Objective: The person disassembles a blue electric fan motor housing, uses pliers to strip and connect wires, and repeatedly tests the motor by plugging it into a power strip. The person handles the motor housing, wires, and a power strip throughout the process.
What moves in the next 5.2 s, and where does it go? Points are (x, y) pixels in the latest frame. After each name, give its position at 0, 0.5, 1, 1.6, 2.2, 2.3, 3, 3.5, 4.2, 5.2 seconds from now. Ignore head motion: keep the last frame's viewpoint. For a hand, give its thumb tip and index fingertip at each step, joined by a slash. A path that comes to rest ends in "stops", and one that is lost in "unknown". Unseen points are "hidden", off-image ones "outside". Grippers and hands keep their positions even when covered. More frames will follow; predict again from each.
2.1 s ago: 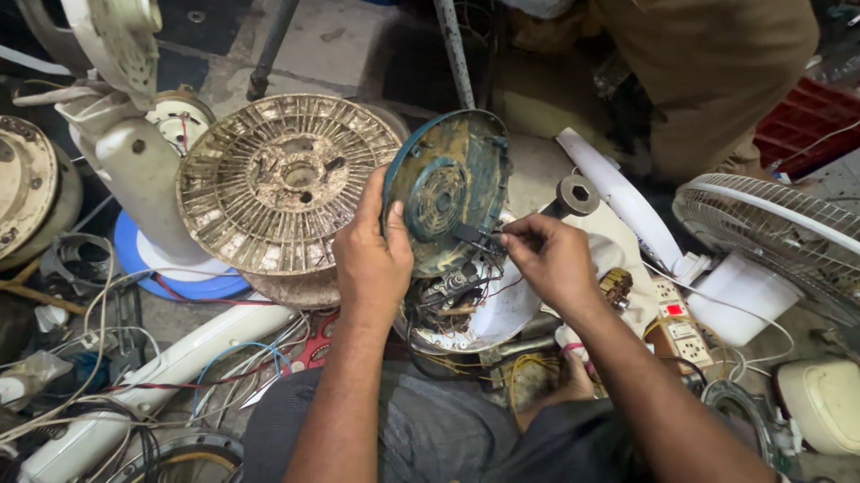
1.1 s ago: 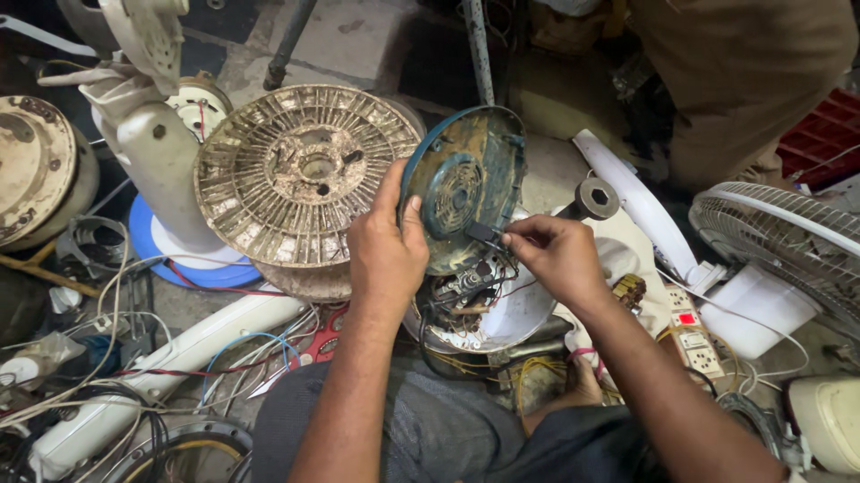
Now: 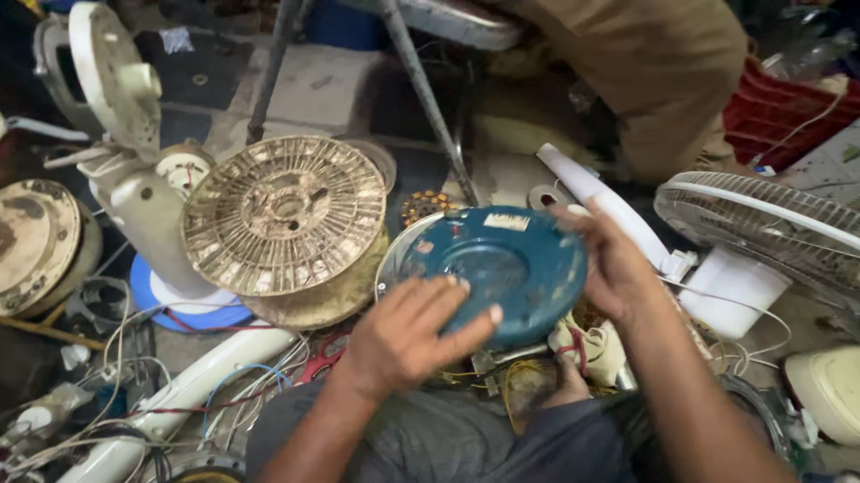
blue vented housing cover: (492, 274) (468, 283) (455, 280) (453, 284) (455, 275) (453, 280) (450, 278) (446, 268) (452, 272) (472, 316)
white bowl-shaped motor housing: (437, 282) (437, 282) hidden hidden hidden hidden hidden hidden hidden (463, 279)
left hand: (463, 329)/(487, 306) (409, 346)/(383, 288) (405, 347)/(375, 284) (430, 364)/(378, 289) (435, 347)/(382, 275) (432, 327)/(377, 268) (402, 261)/(379, 240) (400, 259)/(378, 243) (407, 261)/(385, 241) (452, 307)/(422, 260)
right hand: (589, 205)/(550, 215) (534, 245)/(520, 231) (512, 260)/(525, 232) (503, 267)/(516, 237) (509, 264)/(519, 234) (504, 268)/(516, 237) (500, 267)/(510, 234) (499, 258)/(497, 229) (496, 267)/(507, 239) (491, 300)/(494, 266)

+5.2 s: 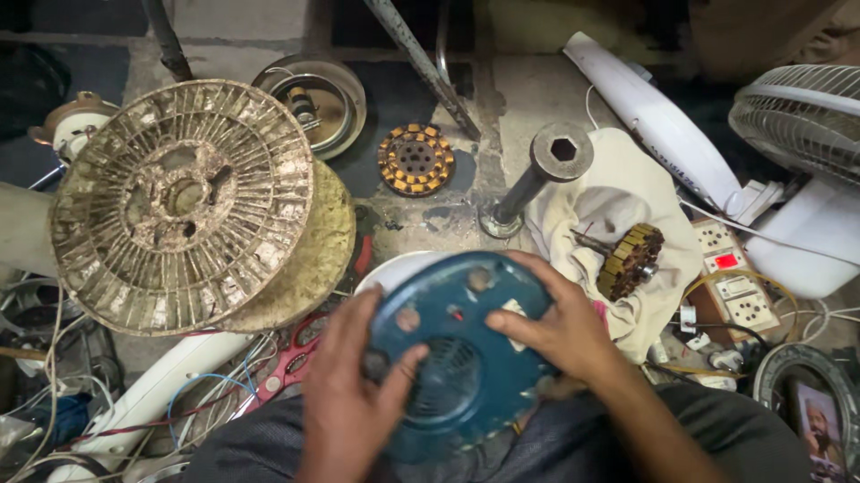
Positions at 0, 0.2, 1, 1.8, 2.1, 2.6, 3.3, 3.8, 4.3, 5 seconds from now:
blue vented housing cover: (454, 352) (437, 323) (432, 301) (460, 311) (461, 309) (460, 308) (452, 309) (458, 314) (468, 308) (459, 309)
white power plug with black cord: (688, 318) (688, 318) (688, 318) (688, 318) (688, 318) (705, 323) (790, 308) (750, 315) (767, 328) (767, 328)
left hand: (421, 348)/(373, 284) (403, 298)/(365, 229) (405, 257)/(357, 213) (465, 285)/(430, 206) (468, 281)/(436, 199) (470, 280)/(438, 198) (456, 281)/(423, 207) (461, 286)/(429, 209) stops
right hand: (486, 318)/(495, 257) (482, 283)/(498, 242) (495, 268)/(499, 234) (529, 366)/(532, 353) (612, 344)/(602, 319) (744, 346)/(752, 322) (780, 322)/(806, 296) (760, 344)/(750, 312) (684, 290)/(678, 264) (525, 270)/(505, 277)

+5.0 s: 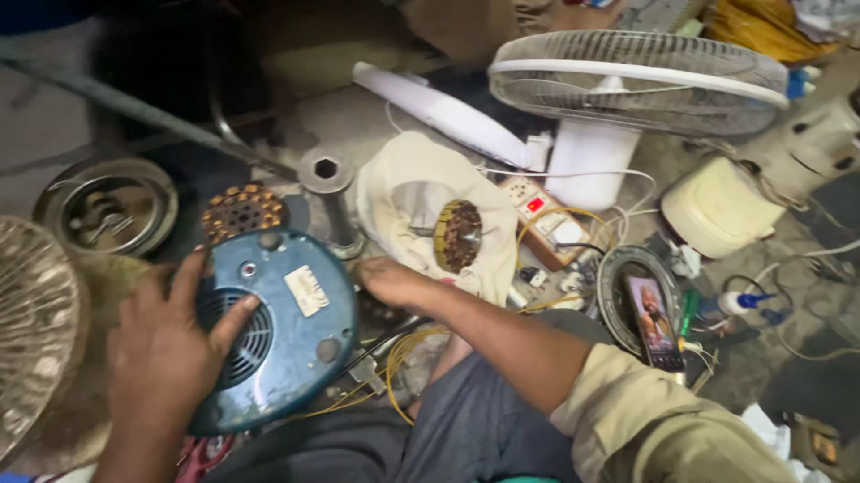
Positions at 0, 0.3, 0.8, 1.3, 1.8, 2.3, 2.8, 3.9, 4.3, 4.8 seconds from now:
blue vented housing cover: (263, 329) (271, 335) (282, 311) (250, 316) (174, 264) (188, 265) (184, 304) (160, 408) (234, 461) (230, 462)
left hand: (252, 305)/(197, 251) (257, 309)/(201, 258) (202, 280)/(181, 268) (157, 299)/(154, 296) (122, 277)/(121, 278) (138, 279)/(131, 281) (100, 264)/(99, 256) (84, 342)/(85, 315) (132, 442)/(121, 403) (111, 457)/(96, 416)
right hand: (358, 269)/(348, 282) (369, 286)/(349, 273) (381, 272)/(366, 237) (342, 280)/(314, 251) (386, 225)/(374, 196) (388, 236)/(378, 209) (377, 245)/(368, 220) (572, 192)/(576, 186) (569, 207)/(579, 186) (554, 246)/(553, 219)

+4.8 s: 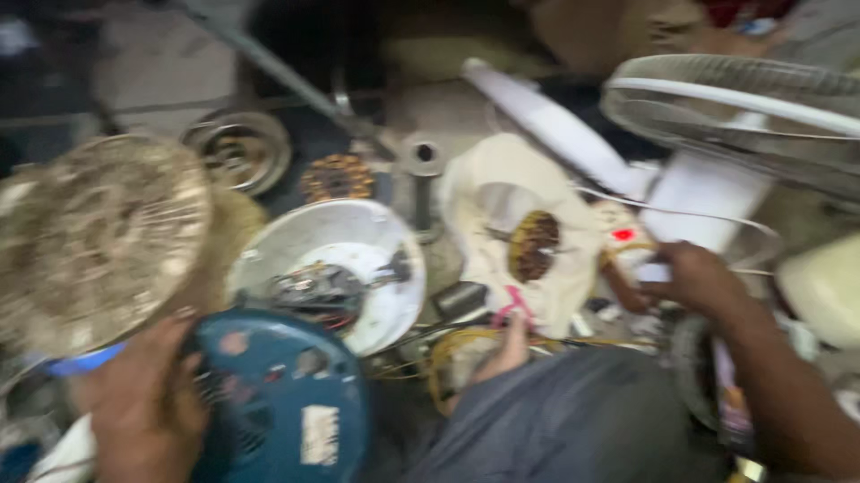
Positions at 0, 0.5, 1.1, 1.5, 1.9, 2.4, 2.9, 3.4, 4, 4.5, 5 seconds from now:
blue vented housing cover: (273, 400) (259, 414) (347, 428) (341, 414) (330, 419) stops
white power plug with black cord: (653, 272) (661, 270) (617, 293) stops
left hand: (184, 360)/(182, 322) (183, 362)/(179, 321) (346, 413)/(340, 372) (323, 400)/(310, 360) (286, 282)/(286, 259) (301, 279)/(301, 264) (300, 278)/(301, 263) (312, 253)/(324, 233) (339, 246)/(337, 244) stops
right hand: (642, 291)/(649, 261) (649, 295)/(661, 259) (378, 276)/(360, 263) (365, 264)/(348, 265) (362, 268)/(352, 266) (360, 269)/(358, 264) (355, 270)/(352, 264) (353, 254)/(346, 243) (368, 263)/(372, 259) (365, 264)/(372, 257) (372, 261)/(363, 252)

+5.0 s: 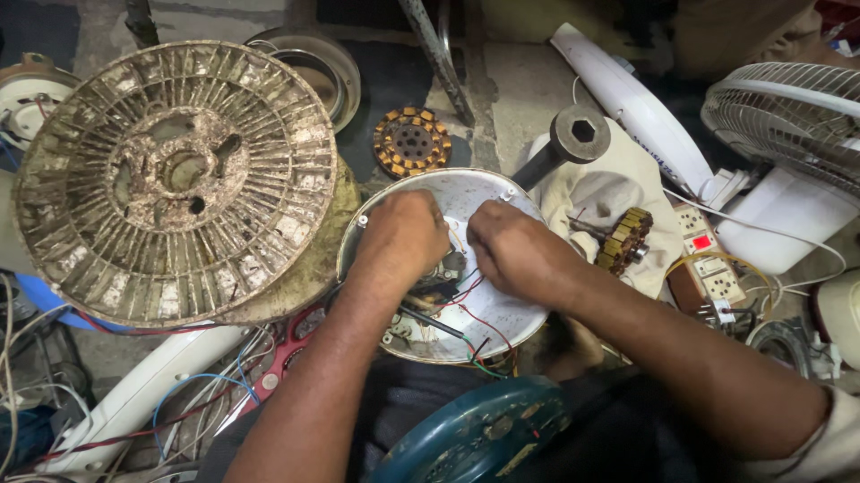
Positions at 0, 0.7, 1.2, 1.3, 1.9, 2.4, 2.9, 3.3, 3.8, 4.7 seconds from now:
left hand: (441, 224)/(434, 217) (440, 225)/(438, 220) (439, 216)/(436, 217) (439, 212)/(432, 214) (447, 215)/(444, 215) (454, 218)/(449, 216) (459, 219)/(455, 212) (458, 255)/(459, 241) (474, 245)/(460, 244) (433, 229)/(449, 220)
right hand: (486, 249)/(475, 238) (483, 267)/(474, 254) (481, 258)/(479, 250) (480, 263)/(478, 253) (480, 260)/(474, 248) (469, 245)/(466, 223) (468, 233)/(468, 235) (475, 233)/(475, 236) (482, 237)/(477, 238) (477, 255)/(466, 243)

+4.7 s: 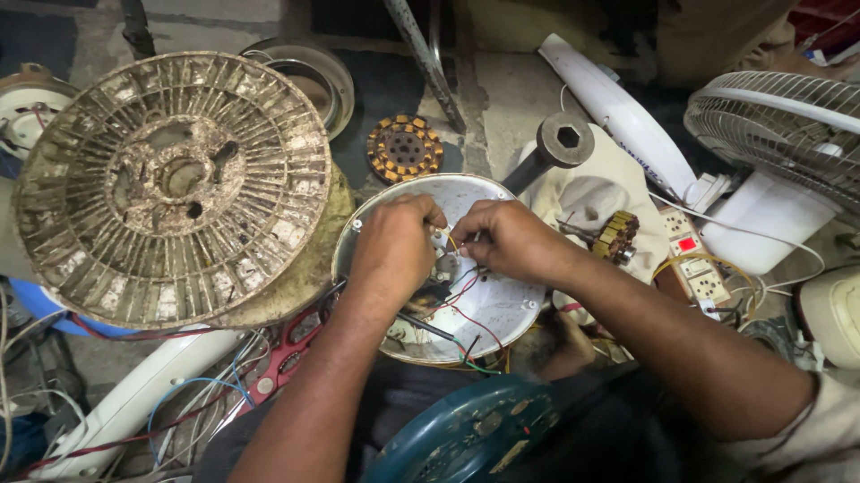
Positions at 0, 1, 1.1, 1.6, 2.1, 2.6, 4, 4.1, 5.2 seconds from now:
teal-handled needle-nose pliers: hidden hidden hidden hidden hidden hidden (545, 248) (545, 250) (604, 258)
left hand: (423, 230)/(438, 221) (416, 232)/(434, 218) (417, 231)/(433, 220) (419, 230)/(434, 218) (422, 226)/(433, 221) (429, 228)/(438, 219) (425, 226)/(436, 217) (426, 225)/(436, 218) (428, 225)/(439, 202)
right hand: (466, 256)/(455, 244) (472, 255)/(470, 247) (472, 259)/(461, 244) (464, 259)/(466, 250) (565, 303)/(565, 282) (629, 479)/(612, 451) (617, 263)/(578, 244) (616, 263)/(577, 243) (670, 314)/(645, 268)

